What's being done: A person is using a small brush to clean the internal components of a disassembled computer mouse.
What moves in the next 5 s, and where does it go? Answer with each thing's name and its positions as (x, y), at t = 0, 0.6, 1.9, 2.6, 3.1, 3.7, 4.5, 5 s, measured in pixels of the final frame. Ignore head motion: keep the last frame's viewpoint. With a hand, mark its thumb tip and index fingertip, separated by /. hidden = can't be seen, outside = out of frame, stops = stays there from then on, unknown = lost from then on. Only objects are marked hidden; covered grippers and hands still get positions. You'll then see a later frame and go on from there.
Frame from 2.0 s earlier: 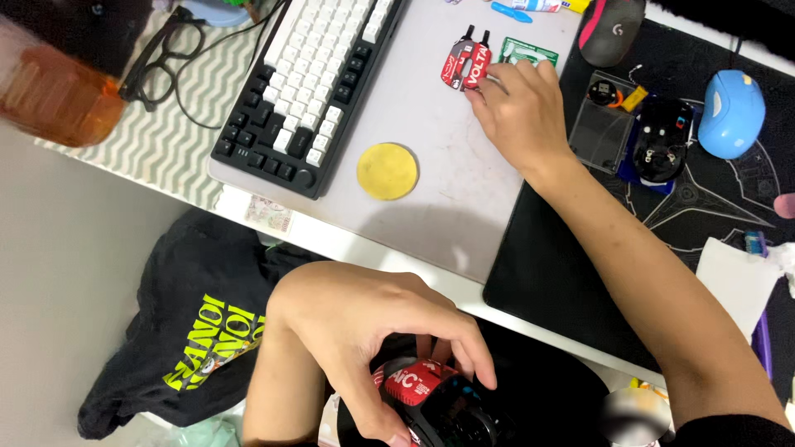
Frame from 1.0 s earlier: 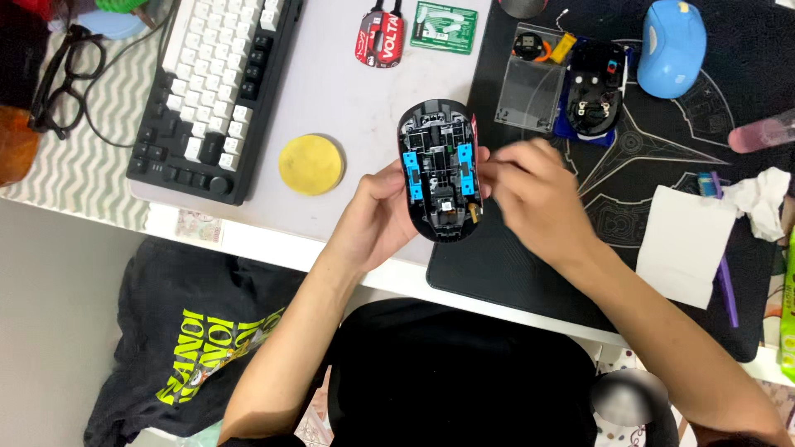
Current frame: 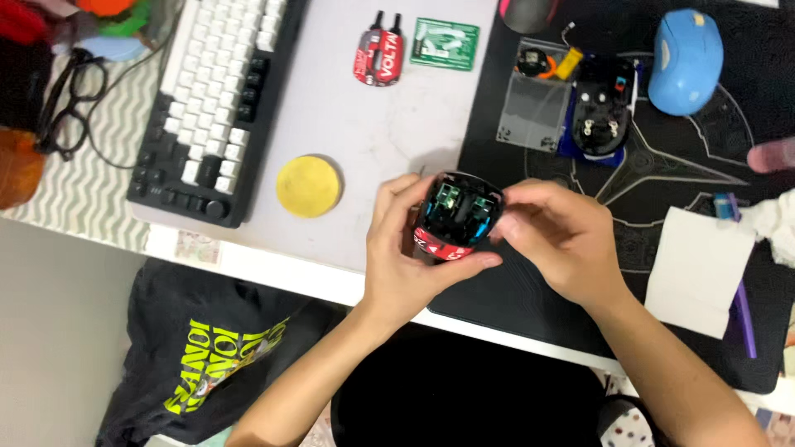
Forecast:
red and black opened mouse shell: (456, 216) (478, 218) (484, 222) (318, 143) (385, 165) (463, 197) stops
small silver screwdriver: hidden (413, 188) (413, 188) (413, 188) (490, 207) hidden hidden hidden
left hand: (493, 257)/(441, 176) (491, 273)/(466, 191) (496, 286)/(468, 200) (310, 144)/(312, 115) (398, 206)/(379, 143) (471, 231)/(459, 173) stops
right hand: (507, 221)/(500, 200) (517, 221)/(515, 199) (519, 237)/(521, 202) (451, 205)/(442, 200) (483, 211)/(473, 213) (522, 202)/(532, 207) (503, 203)/(505, 202) (497, 204)/(507, 206)

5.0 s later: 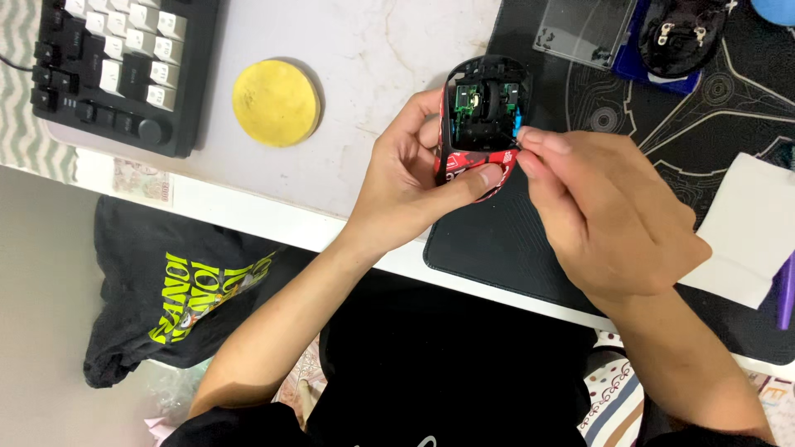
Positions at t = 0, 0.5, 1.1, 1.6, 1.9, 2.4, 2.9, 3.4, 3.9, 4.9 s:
red and black opened mouse shell: (482, 128) (483, 122) (478, 131) (481, 129) (482, 129) (485, 133) (500, 147) (500, 169) (500, 151) (490, 138)
small silver screwdriver: hidden (525, 163) (537, 137) (525, 126) (560, 133) (583, 115) (560, 142) (554, 151) (577, 151) (647, 153)
left hand: (496, 178)/(478, 102) (499, 178)/(478, 103) (496, 175)/(476, 89) (498, 175)/(478, 91) (497, 175)/(480, 97) (500, 182)/(486, 103) (523, 207)/(511, 109) (521, 211)/(511, 100) (512, 186)/(491, 79) (495, 175)/(494, 102)
right hand: (530, 141)/(546, 146) (519, 137)/(522, 146) (538, 124)/(523, 121) (538, 117)/(545, 104) (565, 118)/(603, 83) (562, 120)/(532, 128) (552, 144)/(544, 154) (544, 174)/(558, 169) (663, 19)/(678, 18) (585, 144)/(594, 138)

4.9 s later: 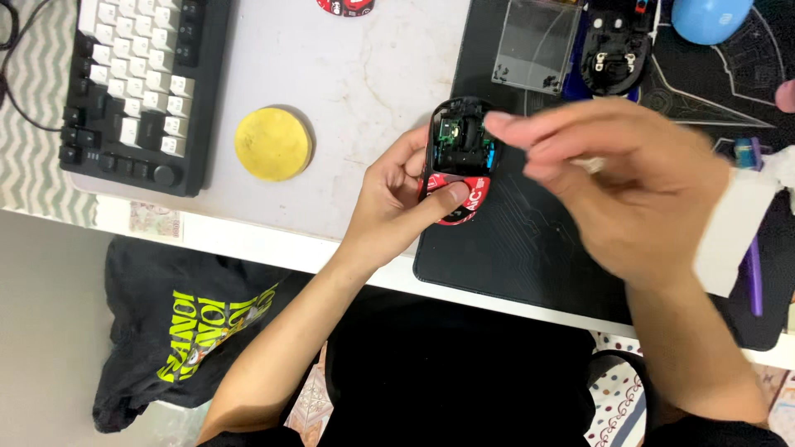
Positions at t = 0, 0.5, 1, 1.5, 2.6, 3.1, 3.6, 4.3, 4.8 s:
red and black opened mouse shell: (458, 159) (458, 156) (455, 156) (450, 150) (433, 157) (435, 159) (445, 156) stops
small silver screwdriver: (578, 161) (499, 182) (493, 178) (483, 183) hidden hidden (488, 144) hidden hidden
right hand: (527, 158)/(534, 152) (475, 163)/(484, 172) (472, 162)/(482, 167) (477, 166)/(478, 173) (469, 152)/(434, 131) (480, 153)/(432, 137) (508, 142)/(476, 110) (587, 99)/(579, 73) (578, 126)/(558, 93)

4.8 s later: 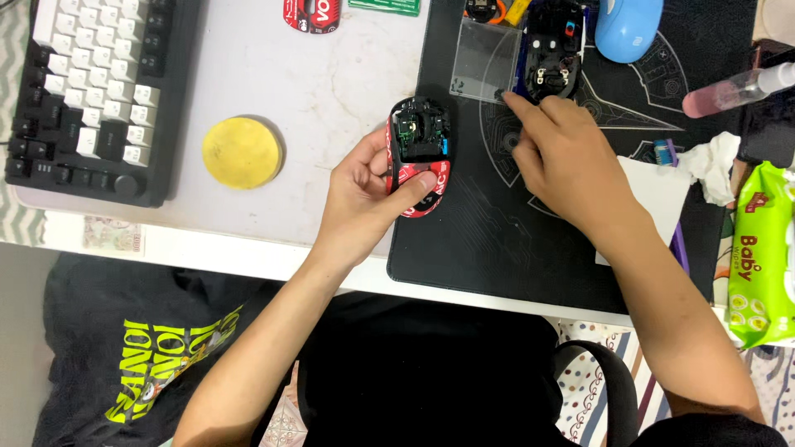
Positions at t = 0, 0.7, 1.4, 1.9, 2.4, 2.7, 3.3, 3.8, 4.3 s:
red and black opened mouse shell: (419, 155) (419, 158) (419, 163) (423, 167) (425, 168) (425, 169) (435, 178) (443, 196) (445, 197)
small silver screwdriver: hidden (536, 87) (557, 126) (583, 121) (529, 146) (508, 173) (530, 198) (529, 218) (524, 215)
left hand: (434, 176)/(417, 127) (428, 188)/(414, 127) (426, 206)/(408, 139) (427, 210)/(411, 136) (431, 215)/(409, 139) (431, 214)/(410, 139) (444, 230)/(428, 149) (462, 243)/(450, 167) (459, 239)/(455, 177)
right hand: (528, 130)/(509, 102) (538, 102)/(532, 75) (536, 135)/(545, 120) (573, 130)/(573, 119) (503, 150)/(497, 147) (454, 215)/(469, 169) (470, 177)/(481, 172) (457, 198)/(475, 170) (458, 197)/(476, 169)

